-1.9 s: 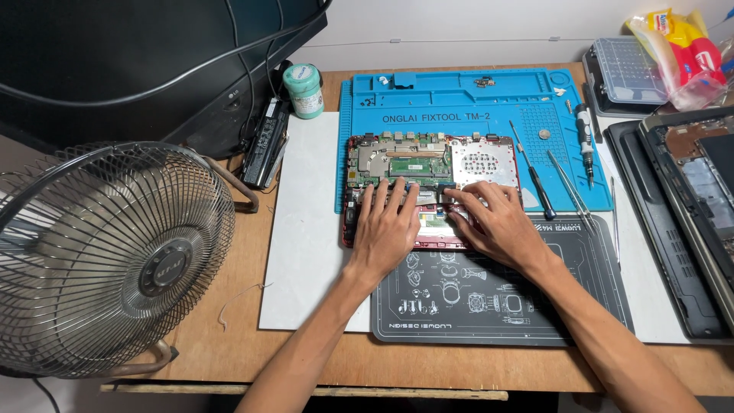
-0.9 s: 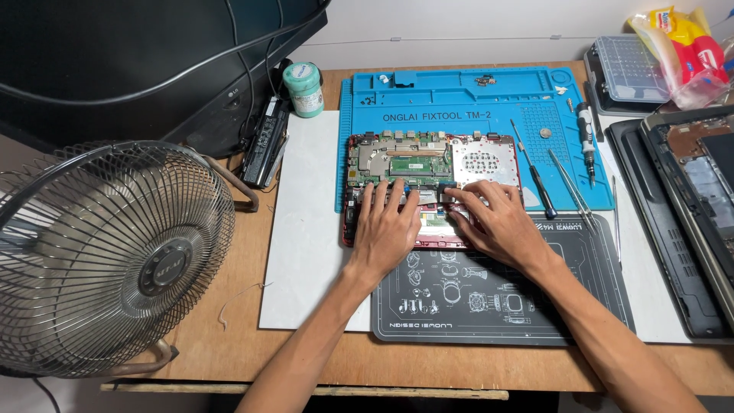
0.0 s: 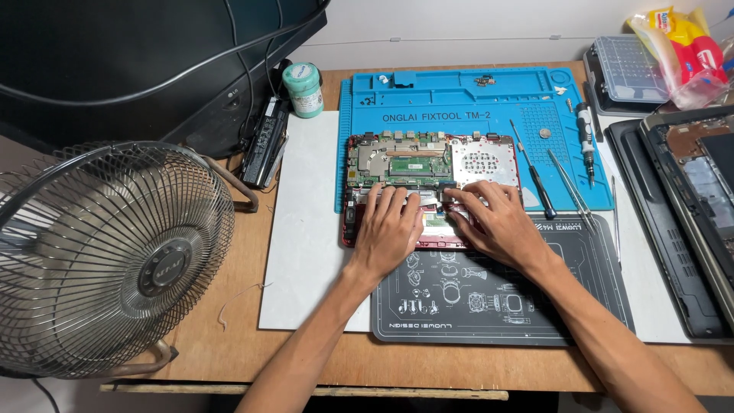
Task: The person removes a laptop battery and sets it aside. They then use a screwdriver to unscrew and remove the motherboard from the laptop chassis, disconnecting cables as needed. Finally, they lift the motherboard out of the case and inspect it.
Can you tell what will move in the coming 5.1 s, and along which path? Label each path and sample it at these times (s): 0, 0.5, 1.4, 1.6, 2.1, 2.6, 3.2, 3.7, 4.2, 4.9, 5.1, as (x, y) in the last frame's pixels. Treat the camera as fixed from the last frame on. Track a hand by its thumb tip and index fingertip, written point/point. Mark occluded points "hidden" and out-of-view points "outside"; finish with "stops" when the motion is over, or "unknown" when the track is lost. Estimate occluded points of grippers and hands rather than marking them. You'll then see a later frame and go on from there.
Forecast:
left hand: (420, 214)/(415, 202) (412, 212)/(421, 198) (412, 211)/(424, 198) (410, 209)/(424, 194) (404, 203)/(421, 185) (399, 198)/(413, 182) (398, 204)/(423, 190) (399, 204)/(422, 177) (361, 185)/(365, 159) (360, 187)/(358, 155) (360, 188)/(358, 155)
right hand: (452, 215)/(448, 197) (453, 216)/(448, 195) (452, 215)/(448, 196) (453, 215)/(448, 196) (453, 216)/(449, 197) (453, 216)/(449, 197) (453, 215)/(449, 196) (453, 217)/(449, 197) (453, 213)/(451, 183) (473, 194)/(469, 178) (465, 201)/(464, 187)

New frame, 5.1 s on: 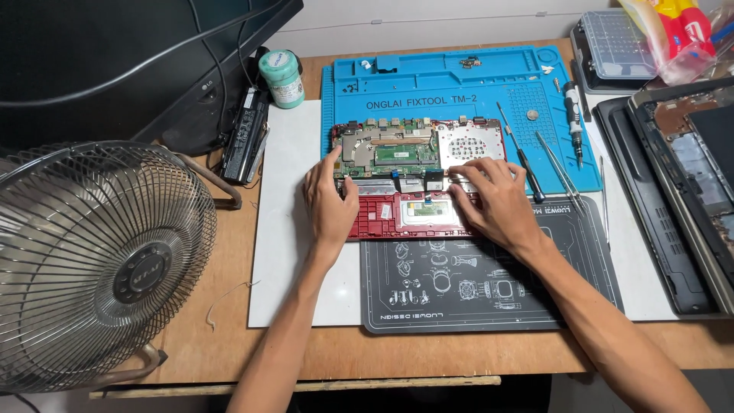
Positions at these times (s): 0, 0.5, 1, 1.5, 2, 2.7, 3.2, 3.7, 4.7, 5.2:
left hand: (345, 180)/(340, 145) (343, 179)/(337, 146) (343, 180)/(327, 145) (343, 181)/(329, 144) (341, 183)/(335, 147) (337, 179)/(336, 144) (339, 178)/(340, 148) (340, 178)/(343, 156) (347, 175)/(347, 178) (345, 166)/(344, 153)
right hand: (453, 188)/(451, 174) (448, 177)/(448, 171) stops

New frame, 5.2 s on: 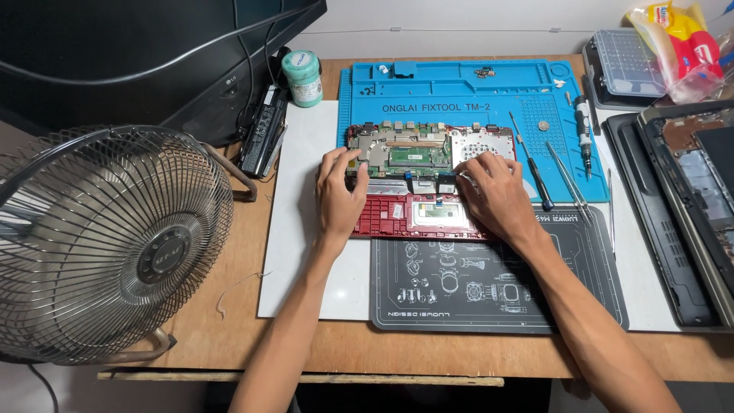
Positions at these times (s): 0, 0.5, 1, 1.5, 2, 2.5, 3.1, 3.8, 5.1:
right hand: (463, 180)/(459, 173) (441, 175)/(436, 168) (377, 131)/(374, 130) (372, 116)/(367, 110) (357, 133)/(358, 127) (363, 133)/(362, 130) (366, 129)/(369, 133) (374, 134)/(368, 125) (382, 103)/(369, 98)

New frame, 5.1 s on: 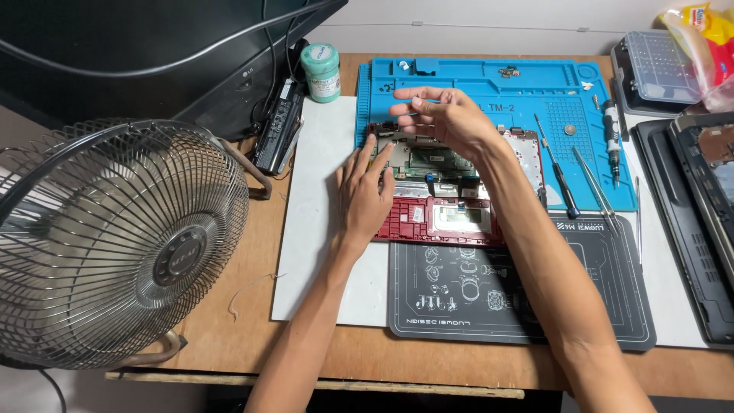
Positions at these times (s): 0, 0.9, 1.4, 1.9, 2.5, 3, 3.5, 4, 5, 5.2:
right hand: (410, 101)/(395, 95) (395, 134)/(392, 120) (399, 118)/(400, 118) (418, 99)/(418, 100) (397, 129)/(396, 116) (395, 117)/(397, 115) (394, 115)/(396, 113) (394, 116)/(394, 114) (406, 121)/(408, 117) (407, 122)/(406, 114)

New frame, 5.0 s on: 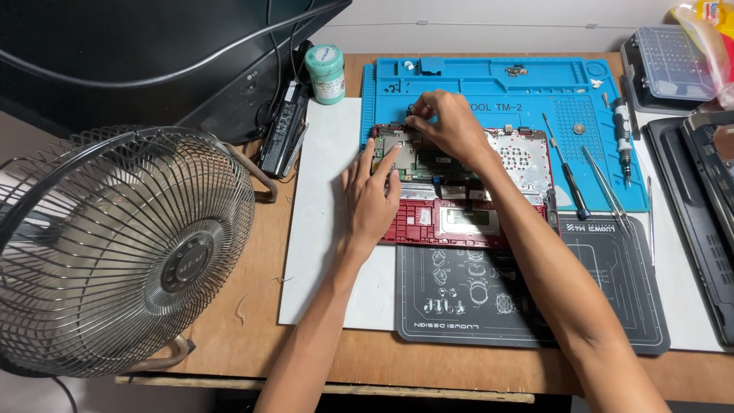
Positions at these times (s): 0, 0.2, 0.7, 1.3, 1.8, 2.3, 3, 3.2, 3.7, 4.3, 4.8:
right hand: (411, 122)/(414, 118) (412, 124)/(411, 116) (410, 121)/(412, 115) (404, 117)/(405, 113) (412, 108)/(403, 101) (517, 129)/(515, 121) (510, 134)/(511, 122) (510, 134)/(511, 123) (513, 129)/(512, 119) (505, 135)/(506, 121) (510, 124)/(509, 113)

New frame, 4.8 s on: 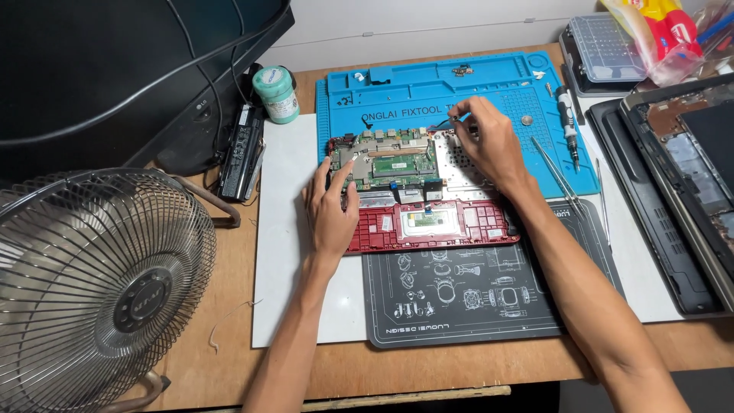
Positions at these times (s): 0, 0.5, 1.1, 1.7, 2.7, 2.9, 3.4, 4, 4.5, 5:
left hand: (350, 182)/(354, 162) (351, 182)/(354, 162) (351, 183)/(353, 163) (350, 182)/(354, 162) (351, 184)/(352, 160) (350, 182)/(354, 157) (348, 174)/(345, 145) (337, 175)/(326, 146) (329, 172)/(314, 144) (329, 173)/(316, 145)
right hand: (456, 123)/(452, 113) (431, 154)/(445, 150) (440, 142)/(446, 142) (452, 139)/(455, 136) (442, 123)/(439, 116) (451, 122)/(453, 102) (442, 124)/(445, 106) (452, 114)/(457, 98) (455, 112)/(458, 91) (430, 136)/(436, 103)

